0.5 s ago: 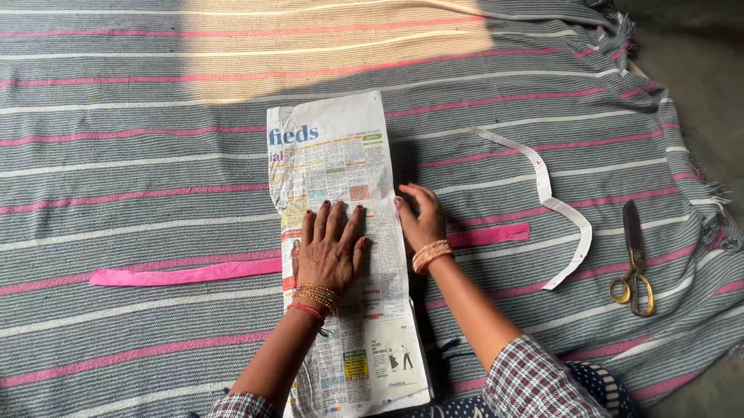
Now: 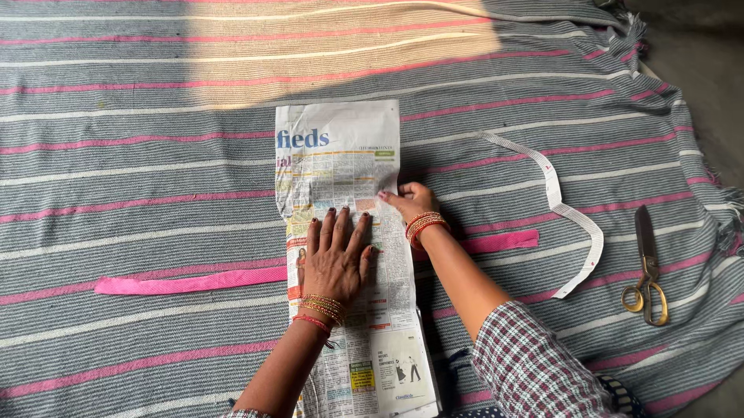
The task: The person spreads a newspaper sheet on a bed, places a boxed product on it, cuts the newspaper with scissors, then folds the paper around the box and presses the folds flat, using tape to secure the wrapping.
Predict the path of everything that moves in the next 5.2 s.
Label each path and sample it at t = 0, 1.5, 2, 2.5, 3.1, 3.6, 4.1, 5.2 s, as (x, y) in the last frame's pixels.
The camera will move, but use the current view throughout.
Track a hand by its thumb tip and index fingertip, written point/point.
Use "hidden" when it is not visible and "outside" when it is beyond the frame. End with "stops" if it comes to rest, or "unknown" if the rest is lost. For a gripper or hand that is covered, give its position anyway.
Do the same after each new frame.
left hand: (367, 249)/(362, 213) (365, 260)/(357, 238) (367, 256)/(362, 218) stops
right hand: (382, 194)/(394, 194) (342, 215)/(338, 208) (378, 171)/(372, 176) (382, 148)/(374, 156) (389, 138)/(392, 140) (384, 195)/(398, 185) (393, 205)/(391, 203) (376, 136)/(372, 133)

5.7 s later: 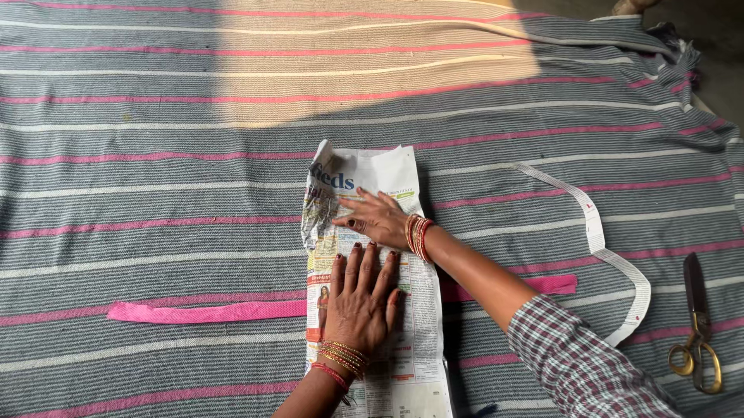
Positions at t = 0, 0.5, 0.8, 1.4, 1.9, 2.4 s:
left hand: (396, 291)/(388, 249) (404, 302)/(395, 259) stops
right hand: (351, 228)/(335, 222) (335, 250)/(313, 233) (322, 222)/(306, 194) (355, 238)/(338, 217) (385, 178)/(385, 153) (422, 166)/(418, 164)

